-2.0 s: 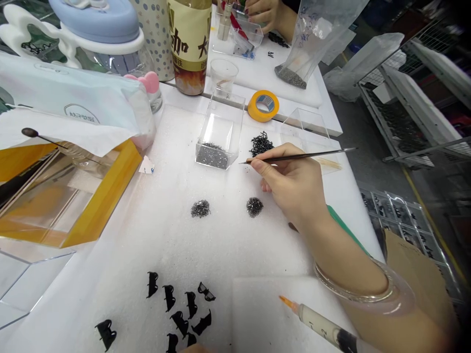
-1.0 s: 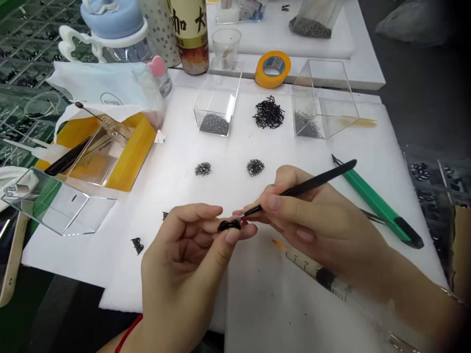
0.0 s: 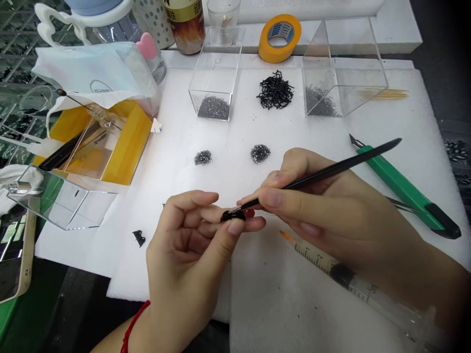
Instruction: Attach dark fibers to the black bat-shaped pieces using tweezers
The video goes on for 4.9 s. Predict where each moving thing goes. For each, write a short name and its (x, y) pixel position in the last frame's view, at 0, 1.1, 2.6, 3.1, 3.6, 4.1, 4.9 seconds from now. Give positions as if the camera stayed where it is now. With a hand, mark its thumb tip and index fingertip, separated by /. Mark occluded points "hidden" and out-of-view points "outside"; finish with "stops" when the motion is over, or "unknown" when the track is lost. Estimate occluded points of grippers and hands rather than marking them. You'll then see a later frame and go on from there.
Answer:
black tweezers: (318, 176) (311, 174) (313, 176) (320, 178) (320, 179) (314, 177) (313, 148)
black bat-shaped piece: (233, 215) (234, 217) (234, 220) (234, 222) (234, 223) (243, 255) (136, 229)
left hand: (237, 215)/(218, 198) (239, 221)/(222, 203) (240, 223)/(226, 205) (239, 224)/(229, 207) (238, 226)/(230, 212) (236, 267)/(237, 252) (140, 226)/(142, 204)
right hand: (259, 193)/(292, 192) (258, 186)/(274, 194) (254, 192)/(289, 201) (258, 191)/(285, 203) (258, 192)/(303, 206) (273, 183)/(281, 197) (278, 149)/(285, 160)

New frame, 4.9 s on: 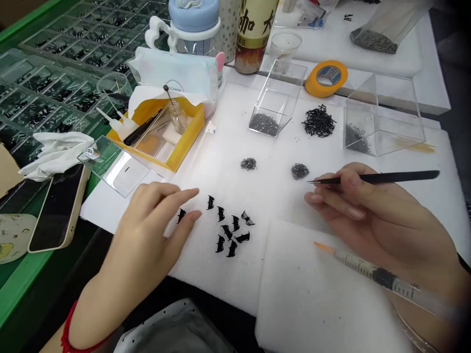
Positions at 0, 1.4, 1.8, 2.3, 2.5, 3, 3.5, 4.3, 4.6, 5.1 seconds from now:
black tweezers: (374, 178) (332, 139) (326, 139) (321, 140) (325, 140) (324, 141) (322, 140) (305, 152) (309, 152) (315, 150)
right hand: (339, 173)/(340, 183) (271, 156)/(279, 160) (269, 158)/(279, 163) (271, 156)/(280, 162) (272, 154)/(279, 161) (271, 157)/(276, 162) (269, 157)/(275, 163) (261, 192)/(270, 181) (262, 188)/(270, 185) (265, 185)/(275, 184)

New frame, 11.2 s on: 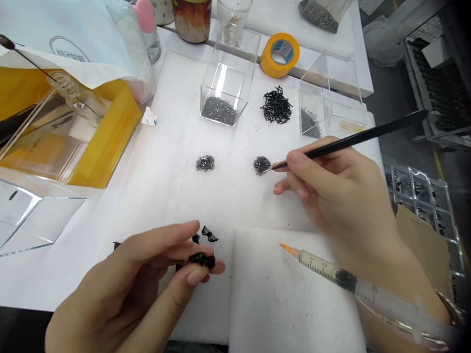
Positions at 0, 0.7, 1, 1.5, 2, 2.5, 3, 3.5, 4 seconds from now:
black tweezers: (346, 142) (377, 204) (380, 208) (374, 208) (373, 211) (358, 203) (358, 201) (354, 201) (351, 197)
black bat-shaped piece: (202, 260) (256, 247) (254, 244) (253, 245) (254, 244) (255, 244) (256, 243) (255, 244) (264, 257)
left hand: (200, 269)/(191, 232) (258, 249)/(261, 260) (254, 247)/(256, 260) (256, 247)/(256, 263) (255, 246)/(254, 262) (254, 245)/(256, 253) (253, 246)/(257, 254) (254, 247)/(258, 251) (262, 255)/(262, 262)
right hand: (287, 155)/(291, 161) (290, 216)/(310, 222) (288, 223)/(315, 229) (285, 225)/(311, 229) (286, 225)/(306, 226) (286, 213)/(298, 218) (288, 212)/(300, 219) (283, 213)/(296, 217) (285, 211)/(294, 220)

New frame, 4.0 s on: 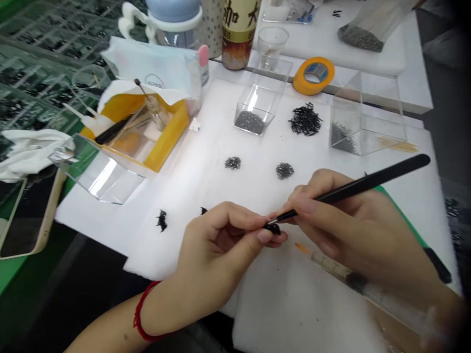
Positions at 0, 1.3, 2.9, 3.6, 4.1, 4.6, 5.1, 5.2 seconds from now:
black tweezers: (350, 189) (406, 135) (291, 123) (302, 167) (306, 164) (307, 164) stops
black bat-shaped piece: (272, 228) hidden (173, 219) stops
black bat-shaped piece: hidden (204, 210) hidden (244, 233) stops
left hand: (271, 231)/(269, 230) (200, 213)/(207, 210) (250, 268)/(272, 252) (245, 241)/(252, 220) (242, 244)/(250, 221) (240, 243)/(247, 223) stops
right hand: (293, 197)/(302, 208) (306, 155)/(305, 152) (247, 151)/(255, 151) (258, 211)/(271, 201) (258, 215)/(269, 209) (259, 212)/(272, 201) (258, 214)/(270, 208) (258, 215)/(269, 206)

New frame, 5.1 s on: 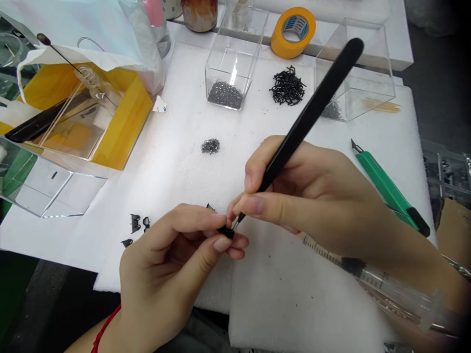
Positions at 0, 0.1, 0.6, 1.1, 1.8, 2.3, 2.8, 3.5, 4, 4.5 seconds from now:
black tweezers: (299, 130) (299, 131) (287, 137) (284, 138) (285, 136) (375, 91) (350, 102) (346, 103) (343, 103) (339, 103)
black bat-shaped piece: (226, 231) (224, 232) (226, 229) (225, 230) (226, 231) (233, 249) stops
left hand: (225, 239)/(228, 219) (225, 237)/(229, 218) (224, 240)/(228, 220) (224, 241)/(227, 221) (225, 240)/(229, 220) (232, 253)/(250, 244) (224, 251)/(225, 247) (229, 253)/(232, 249) (232, 254)/(233, 250) (232, 255)/(236, 248)
right hand: (241, 205)/(253, 196) (241, 206)/(252, 195) (240, 197)/(250, 186) (237, 199)/(254, 187) (241, 200)/(249, 195) (294, 134)/(309, 128) (280, 142)/(292, 137) (279, 142)/(290, 136) (281, 140)/(292, 134) (276, 140)/(287, 137)

